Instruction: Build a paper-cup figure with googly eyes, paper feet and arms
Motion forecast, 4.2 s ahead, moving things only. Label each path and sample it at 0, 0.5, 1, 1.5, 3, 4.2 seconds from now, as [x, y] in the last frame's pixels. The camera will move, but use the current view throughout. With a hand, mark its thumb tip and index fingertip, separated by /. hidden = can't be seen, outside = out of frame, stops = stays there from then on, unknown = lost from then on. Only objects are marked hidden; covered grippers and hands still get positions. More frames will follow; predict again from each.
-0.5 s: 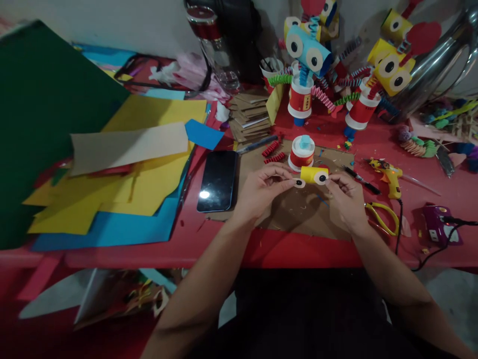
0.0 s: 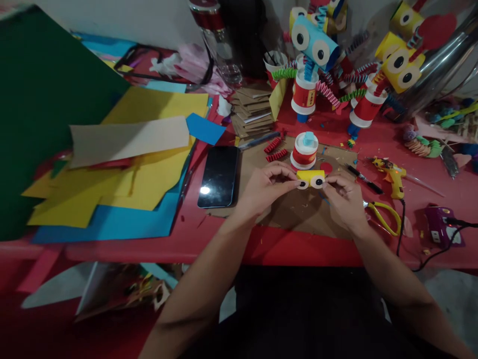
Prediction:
left hand: [302, 183]/[296, 182] [303, 183]/[296, 181] [310, 185]/[297, 175] [304, 180]/[296, 177] [306, 183]/[299, 172] [311, 187]/[301, 173]

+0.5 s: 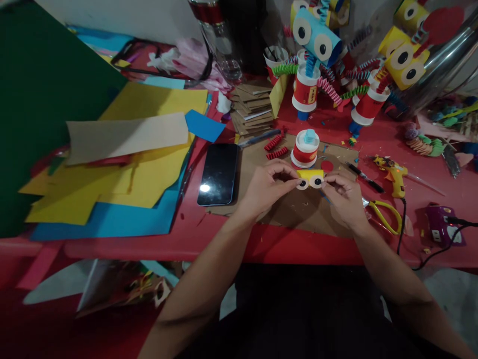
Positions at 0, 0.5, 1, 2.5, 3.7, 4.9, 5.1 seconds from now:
round paper eye: [317, 182] [322, 177] [320, 178] [320, 183] [318, 183] [324, 175] [320, 173]
round paper eye: [302, 183] [308, 177] [305, 177] [306, 183] [305, 183] [306, 174] [303, 172]
left hand: [304, 181]/[297, 180] [311, 184]/[297, 173] [305, 178]/[296, 176] [307, 181]/[300, 170] [312, 185]/[302, 171] [307, 180]/[304, 180] [301, 177]/[303, 176]
right hand: [320, 183]/[318, 186] [323, 178]/[322, 182] [321, 180]/[320, 183] [316, 182]/[318, 188] [314, 182]/[316, 189] [323, 180]/[322, 180] [328, 177]/[328, 173]

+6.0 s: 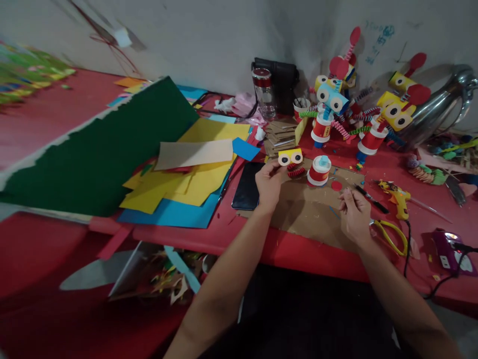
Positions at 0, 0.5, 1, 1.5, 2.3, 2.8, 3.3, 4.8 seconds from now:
yellow paper tube: [291, 156] [298, 162] [313, 174] [313, 175] [308, 180] [317, 190] stops
round paper eye: [297, 158] [305, 163] [319, 178] [319, 179] [316, 179] [326, 189] [328, 191] [330, 191]
round paper eye: [285, 160] [290, 163] [304, 174] [304, 175] [302, 182] [310, 192] [312, 195] [313, 197]
scissors with red and yellow handles: [374, 224] [374, 224] [374, 224] [374, 224] [379, 241] [349, 252] stops
left hand: [287, 167]/[285, 162] [295, 170]/[291, 171] [305, 179]/[299, 178] [307, 181]/[300, 180] [306, 190]/[296, 191] [314, 201]/[306, 202] [316, 204]/[307, 204] [318, 204]/[309, 206]
right hand: [345, 189]/[338, 200] [337, 205]/[332, 201] [376, 239]/[369, 229] [380, 241]/[371, 225] [375, 268]/[373, 240] [354, 272]/[339, 278] [354, 273]/[343, 282] [363, 274]/[340, 285]

